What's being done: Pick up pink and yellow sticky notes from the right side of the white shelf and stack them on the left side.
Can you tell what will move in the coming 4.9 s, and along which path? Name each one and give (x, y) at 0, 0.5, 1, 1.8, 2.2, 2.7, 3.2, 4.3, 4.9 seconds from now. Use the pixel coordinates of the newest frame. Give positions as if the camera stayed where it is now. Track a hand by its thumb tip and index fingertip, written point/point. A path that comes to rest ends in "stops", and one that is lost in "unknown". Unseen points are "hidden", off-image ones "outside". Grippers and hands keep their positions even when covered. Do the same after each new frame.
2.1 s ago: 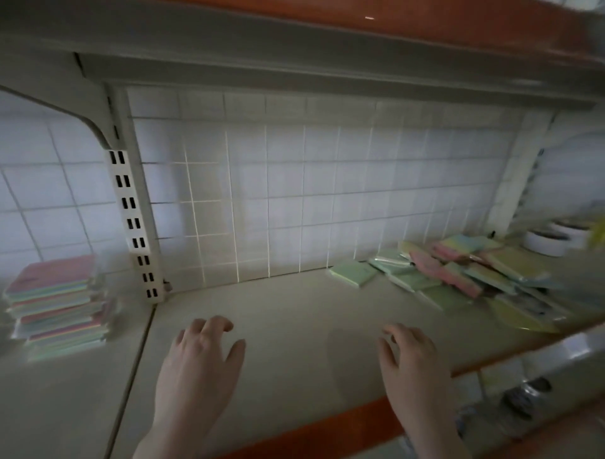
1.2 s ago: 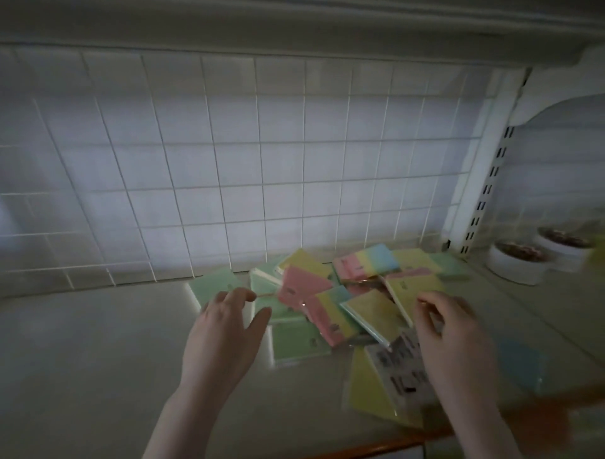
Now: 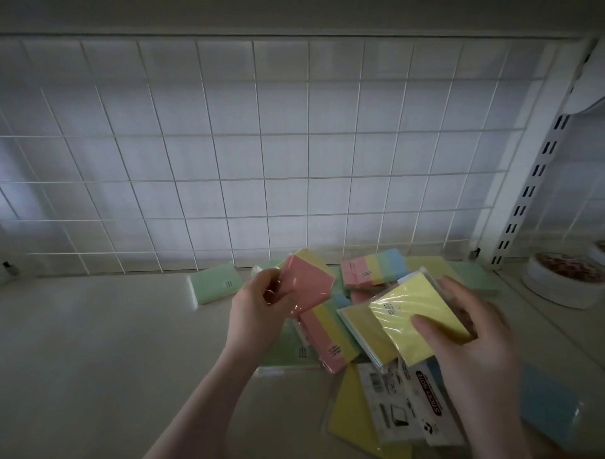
pink sticky note pack: (304, 283) (288, 288) (173, 324) outside outside outside outside outside outside
yellow sticky note pack: (419, 317) (397, 313) (348, 308) outside outside outside outside outside outside
left hand: (297, 293)/(294, 282) (283, 295)/(274, 289) (161, 330)/(157, 317) outside outside outside outside outside outside
right hand: (409, 321)/(432, 278) (394, 325)/(411, 293) (357, 305)/(363, 312) outside outside outside outside outside outside

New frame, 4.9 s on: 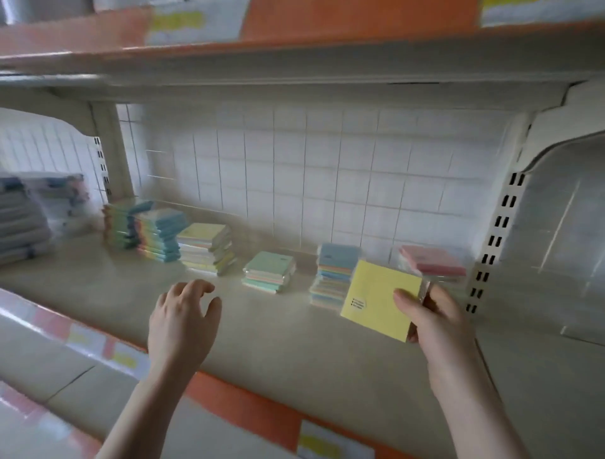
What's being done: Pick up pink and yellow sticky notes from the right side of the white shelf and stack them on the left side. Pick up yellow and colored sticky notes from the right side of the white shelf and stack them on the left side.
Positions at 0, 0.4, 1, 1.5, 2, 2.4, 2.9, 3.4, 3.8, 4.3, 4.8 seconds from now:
yellow sticky note pack: (383, 300) (258, 262) (217, 216) (199, 226) stops
left hand: (212, 300)/(207, 289) (140, 283)/(139, 276) (149, 286)/(153, 284) (145, 283)/(149, 281) (143, 285)/(147, 286) (160, 298)/(163, 290) (315, 338)/(311, 322) (602, 407)/(574, 378) outside outside outside
right hand: (394, 294)/(395, 294) (267, 255)/(270, 258) (223, 210)/(227, 208) (204, 223)/(213, 228) (224, 216)/(230, 216) (309, 287)/(309, 284) (517, 396)/(527, 389) outside outside outside outside

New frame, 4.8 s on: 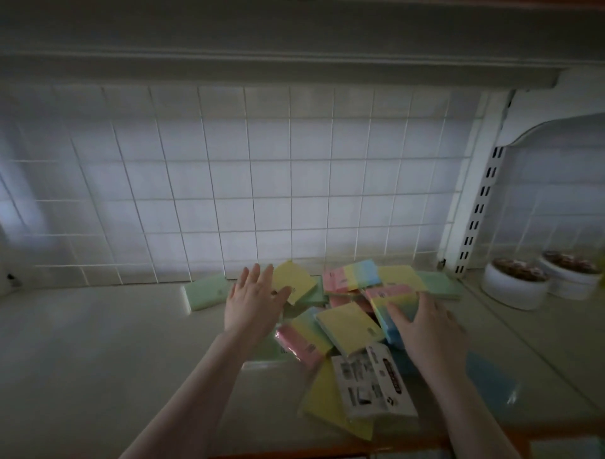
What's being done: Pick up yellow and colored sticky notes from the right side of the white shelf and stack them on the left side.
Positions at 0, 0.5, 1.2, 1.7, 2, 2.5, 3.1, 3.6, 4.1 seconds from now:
yellow sticky note pack: (292, 281) (294, 279) (296, 277) (304, 276) (286, 277) (163, 314) outside outside outside
rainbow-striped sticky note pack: (395, 310) (396, 308) (394, 307) (386, 308) (376, 310) (306, 297) outside outside outside
left hand: (289, 283)/(269, 258) (296, 283)/(269, 270) (299, 283)/(272, 270) (300, 275)/(296, 265) (280, 265)/(277, 270) (157, 291)/(155, 297) outside outside outside
right hand: (387, 300)/(417, 297) (378, 300)/(416, 293) (377, 315)/(403, 286) (383, 309)/(397, 269) (374, 310)/(382, 300) (312, 287)/(316, 293) outside outside outside

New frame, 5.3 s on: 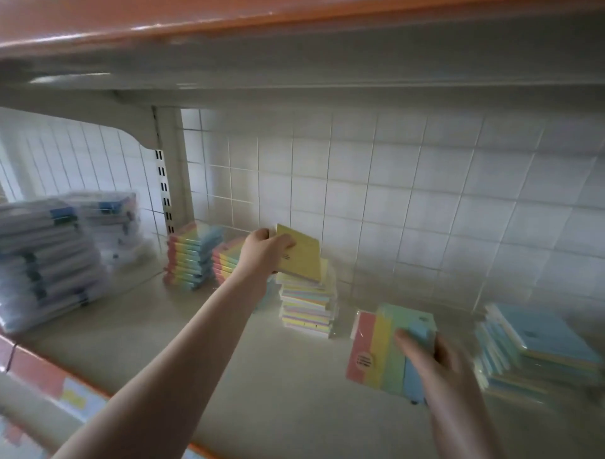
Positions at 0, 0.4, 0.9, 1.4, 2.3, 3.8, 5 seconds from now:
yellow sticky note pack: (299, 254) (302, 266) (310, 268) (306, 267) (299, 266) (299, 266) hidden
rainbow-striped sticky note pack: (390, 356) (392, 354) (383, 336) (281, 255) (231, 246) (219, 251) hidden
left hand: (291, 241)/(286, 241) (300, 251)/(292, 257) (297, 248)/(284, 242) (176, 276)/(178, 278) (155, 302)/(160, 298) (217, 352)/(217, 329) outside
right hand: (385, 329)/(390, 340) (398, 334)/(399, 341) (400, 318)/(400, 325) (305, 239)/(306, 242) (259, 239)/(261, 240) (431, 436)/(448, 423) unknown

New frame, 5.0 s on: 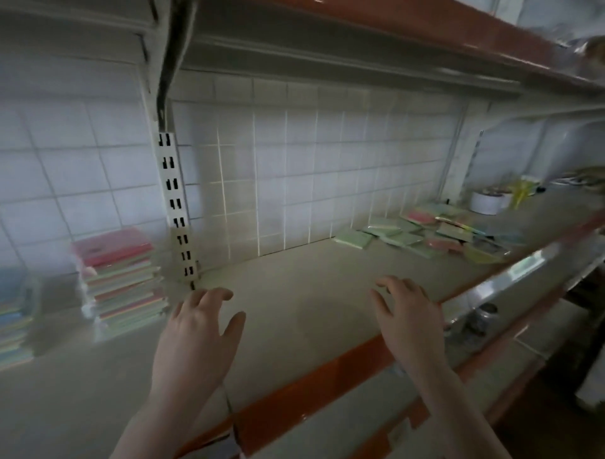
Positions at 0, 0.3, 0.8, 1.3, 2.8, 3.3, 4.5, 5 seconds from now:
yellow sticky note pack: (455, 232) (455, 232) (455, 232) (455, 232) (455, 235) (464, 230) (478, 212) (416, 274)
rainbow-striped sticky note pack: hidden (477, 224) (477, 224) (477, 224) (477, 217) (478, 217) (485, 207) (424, 241)
left hand: (240, 309)/(229, 288) (334, 281)/(319, 268) (425, 250)/(408, 240) (445, 229)/(427, 220) (457, 237)/(434, 240) (463, 235)/(443, 227) (456, 217)/(460, 209) (381, 269)/(385, 269)
right hand: (374, 294)/(381, 286) (441, 276)/(443, 271) (499, 248)/(501, 246) (504, 221)/(502, 220) (479, 222)/(477, 208) (481, 222)/(478, 207) (486, 209)/(490, 206) (427, 235)/(425, 237)

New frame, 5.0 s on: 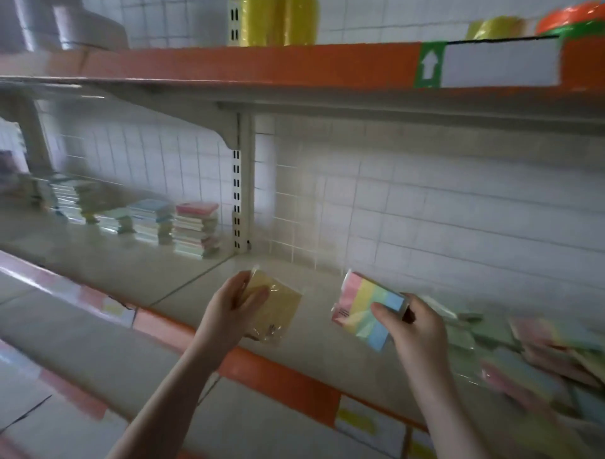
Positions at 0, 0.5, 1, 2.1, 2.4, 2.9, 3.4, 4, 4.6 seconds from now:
yellow sticky note pack: (271, 307) (124, 272) (65, 241) (22, 178) (50, 171) (73, 181) (53, 174) stops
rainbow-striped sticky note pack: (368, 309) (219, 266) (152, 238) (71, 200) (68, 193) (68, 189) (50, 165) (52, 169) (63, 179)
left hand: (268, 290)/(266, 290) (139, 268)/(136, 253) (78, 239)/(81, 228) (39, 178)/(42, 169) (67, 169)/(73, 165) (85, 178)/(94, 177) (21, 177)/(22, 176) outside/(3, 202) outside/(6, 202)
right hand: (370, 302)/(378, 309) (229, 263)/(231, 264) (160, 234)/(160, 235) (78, 199)/(81, 202) (79, 194)/(77, 195) (81, 191)/(77, 191) (62, 165)/(61, 164) (58, 163)/(65, 163) (71, 173)/(76, 179)

